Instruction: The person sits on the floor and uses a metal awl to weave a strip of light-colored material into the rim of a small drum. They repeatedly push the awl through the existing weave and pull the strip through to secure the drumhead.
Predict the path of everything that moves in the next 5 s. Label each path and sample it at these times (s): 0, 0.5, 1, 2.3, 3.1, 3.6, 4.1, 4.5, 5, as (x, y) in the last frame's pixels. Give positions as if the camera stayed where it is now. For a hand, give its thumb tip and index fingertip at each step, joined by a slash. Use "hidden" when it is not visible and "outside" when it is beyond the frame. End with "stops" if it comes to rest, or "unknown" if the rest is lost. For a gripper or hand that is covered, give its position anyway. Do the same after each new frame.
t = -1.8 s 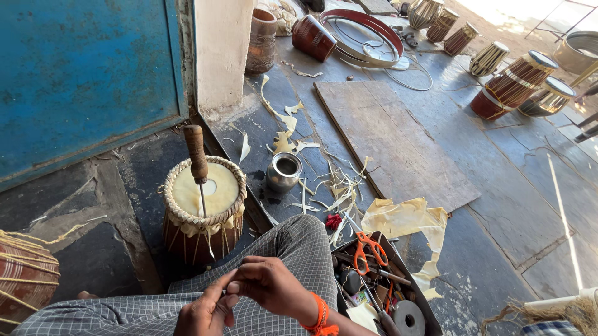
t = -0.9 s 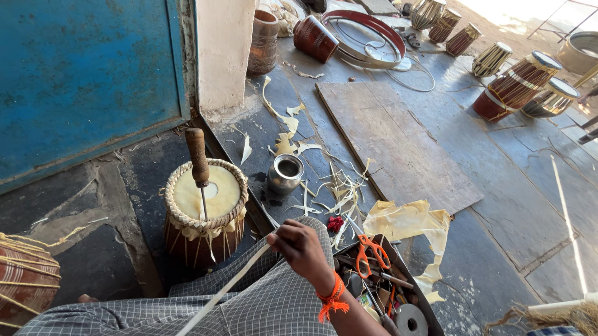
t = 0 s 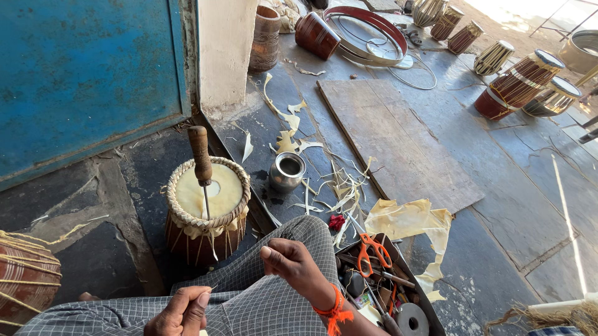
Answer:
metal awl with wooden handle: (204, 179) (204, 179) (204, 179) (204, 179) (204, 179) (194, 182) (264, 99) outside outside
long pale rawhide strip: (207, 308) (225, 291) (212, 332) (205, 333) (206, 296) (204, 293) (202, 293) (193, 297) (215, 260)
small drum with braided rim: (207, 209) (207, 209) (207, 209) (207, 209) (207, 209) (207, 209) (214, 224) (214, 198) (214, 209)
left hand: (206, 291)/(207, 290) (228, 290)/(228, 290) (215, 284)/(219, 280) (204, 256)/(203, 257) (217, 248)/(212, 244) (216, 254)/(212, 227) (217, 254)/(220, 243) (215, 234)/(195, 217) (222, 265)/(230, 268)
right hand: (264, 247)/(271, 266) (255, 253)/(260, 249) (395, 202)/(519, 191) (238, 267)/(227, 262) (233, 233)/(228, 215) (191, 189)/(208, 146) (253, 59)/(278, 30) outside/(223, 334) (227, 206)/(233, 204)

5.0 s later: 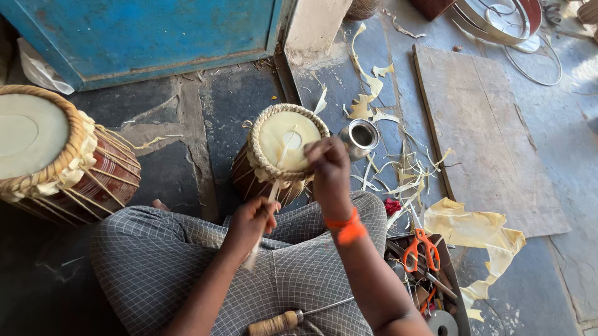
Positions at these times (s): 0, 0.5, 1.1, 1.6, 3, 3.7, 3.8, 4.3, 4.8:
long pale rawhide strip: (271, 198) (280, 187) (281, 181) (291, 172) (317, 157) (300, 139) (307, 128) (272, 114) (272, 114)
small drum with braided rim: (281, 154) (281, 154) (281, 154) (281, 154) (281, 154) (281, 153) (281, 154) (274, 152) (281, 136)
left hand: (273, 204)/(279, 210) (271, 205)/(277, 207) (275, 193)/(280, 198) (265, 209)/(269, 213) (278, 189)/(281, 191) (277, 185)/(280, 186) (277, 186)/(280, 187) (279, 187)/(282, 187) (263, 166)/(262, 165)
right hand: (301, 152)/(307, 152) (297, 162)/(297, 159) (319, 155)/(310, 163) (292, 163)/(293, 154) (292, 157)/(292, 155) (323, 106)/(317, 107) (330, 104)/(333, 109) (305, 244)/(294, 236) (387, 225)/(380, 203)

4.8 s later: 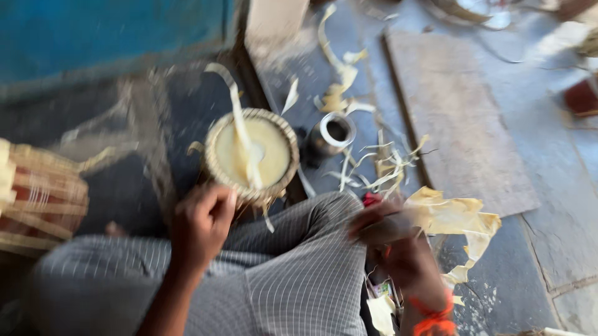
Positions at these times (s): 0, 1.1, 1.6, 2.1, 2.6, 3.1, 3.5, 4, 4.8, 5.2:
metal awl with wooden handle: hidden (354, 140) (311, 126) (338, 163) (373, 183) (376, 235) (338, 270) (301, 270) (303, 291) (303, 291)
long pale rawhide strip: (239, 121) (239, 121) (239, 121) (239, 121) (239, 121) (239, 121) (239, 121) (239, 121) (260, 151) (255, 153)
small drum with braided rim: (249, 159) (231, 150) (234, 150) (235, 166) (234, 162) (239, 164) (235, 163) (244, 157) (253, 179) (253, 179)
left hand: (232, 196)/(230, 193) (258, 196)/(255, 185) (257, 198)/(255, 190) (266, 218)/(254, 197) (255, 205)/(254, 201) (256, 205)/(256, 198) (262, 216)/(254, 195) (261, 206)/(250, 190) (268, 220)/(274, 215) (266, 223)/(264, 224)
right hand: (373, 259)/(364, 237) (418, 96)/(395, 111) (354, 77)/(345, 92) (369, 158)/(341, 145) (402, 189)/(365, 172) (399, 254)/(376, 224) (348, 295)/(341, 259) (316, 285)/(301, 267) (278, 221)/(280, 221) (286, 229)/(279, 228)

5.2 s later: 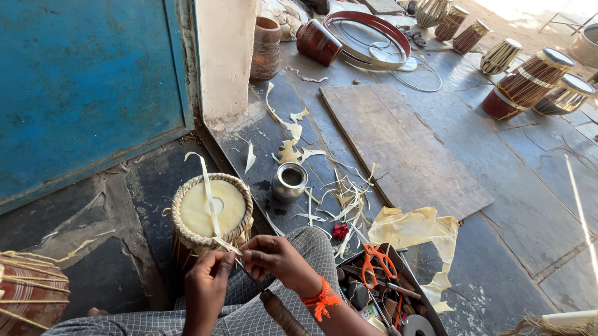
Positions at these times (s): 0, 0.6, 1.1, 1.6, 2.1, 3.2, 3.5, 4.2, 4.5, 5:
metal awl with wooden handle: (267, 297) (267, 297) (263, 298) (259, 298) (254, 299) hidden hidden outside outside hidden
long pale rawhide strip: (210, 198) (209, 200) (187, 193) (187, 193) (187, 193) (179, 192) (176, 190) (173, 189) (174, 192) (183, 196)
small drum with braided rim: (211, 219) (211, 219) (201, 218) (199, 216) (197, 217) (193, 215) (192, 214) (187, 212) (189, 213) (195, 218)
left hand: (232, 254)/(232, 257) (237, 252)/(239, 256) (201, 235)/(194, 239) (197, 232)/(191, 239) (203, 234)/(196, 235) (213, 240)/(209, 235) (214, 244)/(211, 238) (211, 238)/(208, 233) (209, 239)/(207, 234) (212, 246)/(209, 243)
right hand: (247, 252)/(243, 254) (245, 254)/(229, 245) (259, 322)/(251, 276) (255, 317)/(250, 275) (251, 318)/(247, 274) (213, 245)/(219, 252) (217, 253)/(223, 258) (221, 246)/(225, 253) (223, 249)/(226, 253) (222, 244)/(228, 241)

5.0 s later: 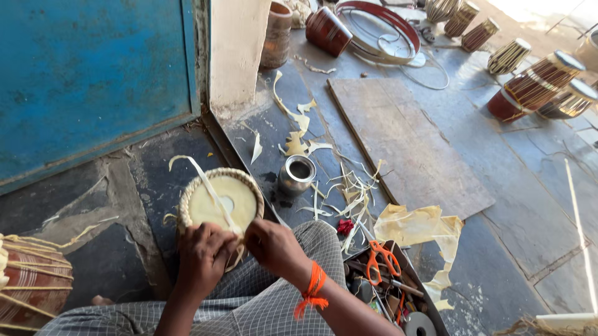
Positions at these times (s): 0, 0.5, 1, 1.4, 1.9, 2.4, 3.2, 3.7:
metal awl with wooden handle: hidden hidden hidden hidden hidden hidden (334, 327) (335, 179)
long pale rawhide strip: (211, 190) (226, 206) (237, 223) (239, 222) (241, 223) (236, 221) (216, 215) (216, 215)
small drum with braided rim: (220, 213) (232, 229) (237, 239) (239, 242) (241, 245) (238, 238) (219, 228) (219, 229)
left hand: (236, 242)/(233, 238) (246, 267)/(243, 261) (254, 289)/(245, 268) (256, 294)/(250, 274) (253, 293)/(248, 276) (253, 284)/(247, 269) (245, 268)/(234, 256) (253, 268)/(244, 254)
right hand: (246, 240)/(253, 237) (267, 259)/(273, 266) (266, 286)/(267, 294) (266, 294)/(263, 284) (263, 280)/(267, 285) (259, 269)/(264, 270) (360, 321)/(353, 306) (377, 141)/(350, 147)

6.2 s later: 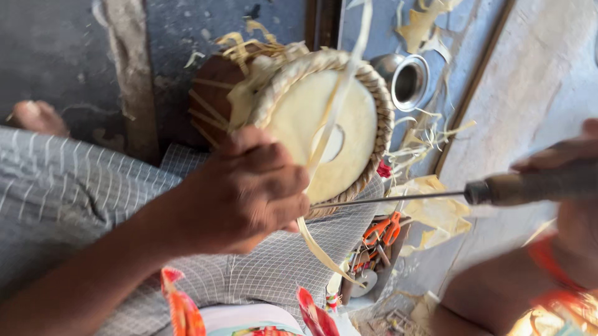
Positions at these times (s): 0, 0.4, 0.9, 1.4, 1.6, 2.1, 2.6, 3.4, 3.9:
metal awl with wooden handle: (478, 193) (469, 222) (462, 238) (435, 287) (395, 304) (295, 307) (312, 282) (278, 267) (285, 268)
long pale rawhide strip: (327, 131) (327, 131) (327, 131) (327, 131) (327, 131) (327, 131) (327, 131) (327, 131) (336, 160)
small drum with braided rim: (301, 126) (287, 133) (295, 134) (302, 129) (300, 127) (295, 133) (294, 123) (306, 139) (318, 160)
left hand: (295, 233)/(303, 209) (274, 237)/(279, 212) (272, 246)/(279, 217) (290, 229)/(292, 211) (300, 230)/(299, 210) (307, 233)/(306, 204) (307, 221)/(309, 195) (318, 213)/(299, 189) (293, 257)/(298, 242)
right hand: (556, 213)/(530, 165) (516, 254)/(483, 233) (483, 261)/(464, 237) (448, 284)/(460, 300) (398, 322)/(405, 300) outside/(295, 291) (291, 323)/(306, 273) (274, 282)/(268, 245) (280, 280)/(276, 244)

